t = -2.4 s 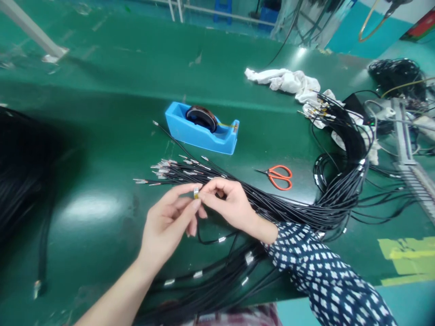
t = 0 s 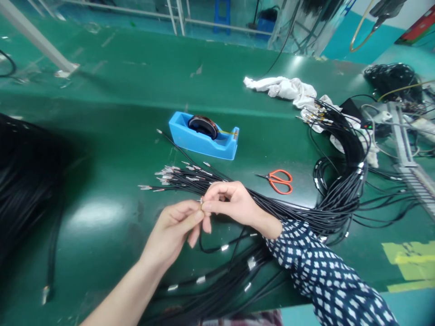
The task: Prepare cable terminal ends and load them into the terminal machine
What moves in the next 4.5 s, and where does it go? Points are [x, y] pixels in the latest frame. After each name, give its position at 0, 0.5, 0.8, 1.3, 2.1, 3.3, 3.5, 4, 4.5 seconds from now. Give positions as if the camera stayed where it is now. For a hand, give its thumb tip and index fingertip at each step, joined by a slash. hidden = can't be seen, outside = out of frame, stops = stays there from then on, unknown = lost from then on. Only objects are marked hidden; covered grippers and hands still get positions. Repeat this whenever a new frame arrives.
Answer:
black cable with metal connector: [202, 201] [206, 207] [206, 203] [204, 201] [187, 198] hidden hidden hidden hidden
black cable with metal connector: hidden hidden hidden hidden hidden [182, 197] [199, 204] [207, 197] [199, 197]
small piece of amber tape: [202, 207] [206, 211] [206, 206] [202, 205] [187, 203] hidden hidden hidden hidden
left hand: [208, 210]/[207, 220] [212, 212]/[209, 225] [213, 209]/[211, 211] [209, 208]/[209, 214] [194, 208]/[188, 213] [198, 210]/[205, 207] [209, 217]/[219, 214] [212, 201]/[214, 207] [204, 199]/[208, 204]
right hand: [201, 208]/[204, 206] [203, 214]/[210, 209] [204, 210]/[211, 208] [202, 210]/[204, 200] [212, 185]/[214, 188] [217, 263]/[224, 259] [214, 198]/[213, 202] [225, 152]/[223, 155] [234, 133]/[233, 138]

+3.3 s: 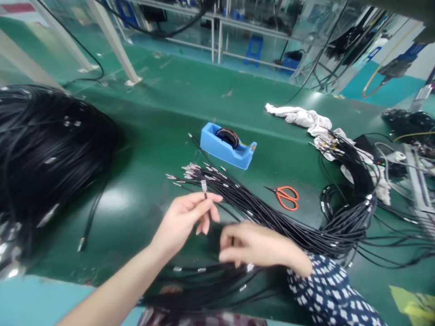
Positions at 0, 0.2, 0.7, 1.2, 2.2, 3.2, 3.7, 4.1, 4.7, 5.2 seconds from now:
black cable with metal connector: [204, 187] [215, 196] [221, 194] [214, 193] [215, 194] [205, 191] [200, 187] [205, 188] [216, 194] [215, 194]
small piece of amber tape: hidden hidden hidden hidden [251, 150] [216, 200] [216, 198] [219, 193] [216, 197] [215, 197]
left hand: [215, 200]/[220, 201] [223, 208]/[229, 210] [226, 197]/[224, 205] [219, 195]/[220, 202] [220, 196]/[220, 202] [216, 198]/[214, 199] [213, 195]/[208, 201] [212, 193]/[211, 189] [217, 201]/[222, 189] [217, 202]/[221, 188]
right hand: [221, 252]/[226, 251] [230, 192]/[228, 197] [243, 160]/[240, 162] [251, 147]/[249, 150] [256, 151]/[254, 153] [222, 195]/[218, 204] [227, 186]/[219, 189] [220, 192]/[220, 196] stops

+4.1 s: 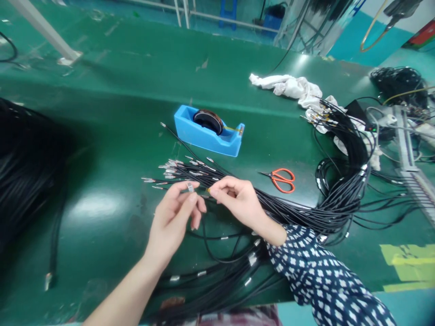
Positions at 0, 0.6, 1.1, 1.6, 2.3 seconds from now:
black cable with metal connector: [190, 188] [204, 194] stops
small piece of amber tape: [208, 192] [204, 198] [203, 198] [202, 197] [204, 202]
left hand: [199, 194]/[198, 188] [206, 202]/[211, 186] [206, 202]/[210, 185] [200, 200]/[204, 188] [208, 205]/[204, 211]
right hand: [208, 191]/[210, 194] [207, 196]/[209, 199] [206, 196]/[208, 197] [204, 197]/[208, 202] [204, 202]/[206, 200]

